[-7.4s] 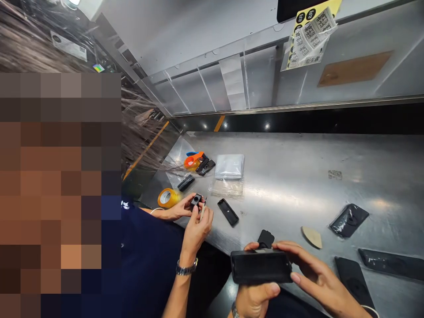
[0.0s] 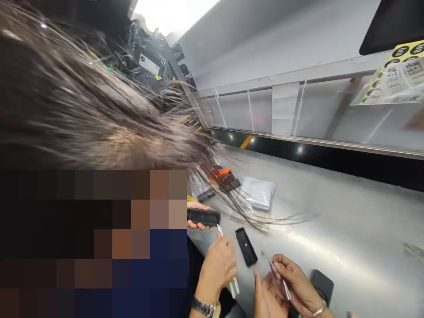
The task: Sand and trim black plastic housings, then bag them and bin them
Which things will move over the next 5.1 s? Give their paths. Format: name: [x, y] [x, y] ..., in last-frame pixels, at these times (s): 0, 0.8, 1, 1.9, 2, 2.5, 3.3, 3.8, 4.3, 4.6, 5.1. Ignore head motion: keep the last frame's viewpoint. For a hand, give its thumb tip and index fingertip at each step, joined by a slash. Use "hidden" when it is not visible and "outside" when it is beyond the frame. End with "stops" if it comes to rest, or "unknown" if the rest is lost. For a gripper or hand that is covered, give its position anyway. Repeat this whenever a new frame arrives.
clear plastic bag: [278, 276] [340, 310] [342, 317] [317, 303] [314, 300] outside [284, 301] [287, 300] [288, 303] [294, 309] [297, 297]
right hand: [272, 261]/[273, 265] [356, 317]/outside outside outside outside [320, 314]/outside [289, 302]/[295, 312] [290, 299]/[287, 301] [308, 301]/[316, 288] [304, 289]/[303, 294] [300, 277]/[300, 281]

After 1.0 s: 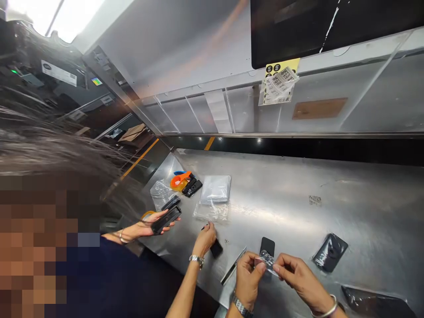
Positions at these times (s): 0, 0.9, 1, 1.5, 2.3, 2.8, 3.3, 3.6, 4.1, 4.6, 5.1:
clear plastic bag: [266, 263] [254, 262] [254, 260] [258, 273] [235, 272] [236, 270] [236, 272] [245, 274] [247, 264] [248, 258] [235, 257]
left hand: [265, 263]/[261, 263] [245, 252]/[239, 259] [245, 253]/[240, 260] [237, 260]/[228, 259] [238, 272]/[233, 264] [221, 266]/[227, 262] [218, 262]/[224, 263] [237, 263]/[238, 267] [236, 267]/[237, 257] [239, 270]/[243, 260] [186, 247]/[185, 240]
right hand: [270, 262]/[279, 274] [266, 271]/[265, 277] [265, 269]/[267, 278] [255, 268]/[258, 277] [236, 271]/[242, 276] [238, 268]/[237, 270] [249, 263]/[257, 250] [248, 255]/[250, 259] [245, 247]/[247, 250] [242, 236]/[245, 240] [261, 248]/[268, 246]

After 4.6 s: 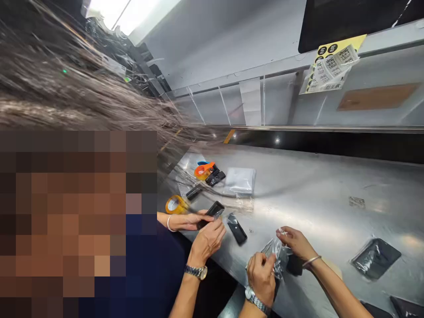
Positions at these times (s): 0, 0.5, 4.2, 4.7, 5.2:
black plastic housing: [295, 259] [296, 252] [315, 294] [325, 310] [317, 313]
clear plastic bag: [280, 253] [267, 249] [291, 274] [293, 264] [301, 269]
left hand: [270, 262]/[273, 254] [215, 232]/[214, 225] [291, 269]/[296, 272] [282, 258]/[286, 264] [287, 266]/[297, 266]
right hand: [273, 229]/[276, 235] [293, 245]/[300, 245] [313, 296]/[303, 278] [328, 307]/[313, 296] [321, 301]/[307, 306]

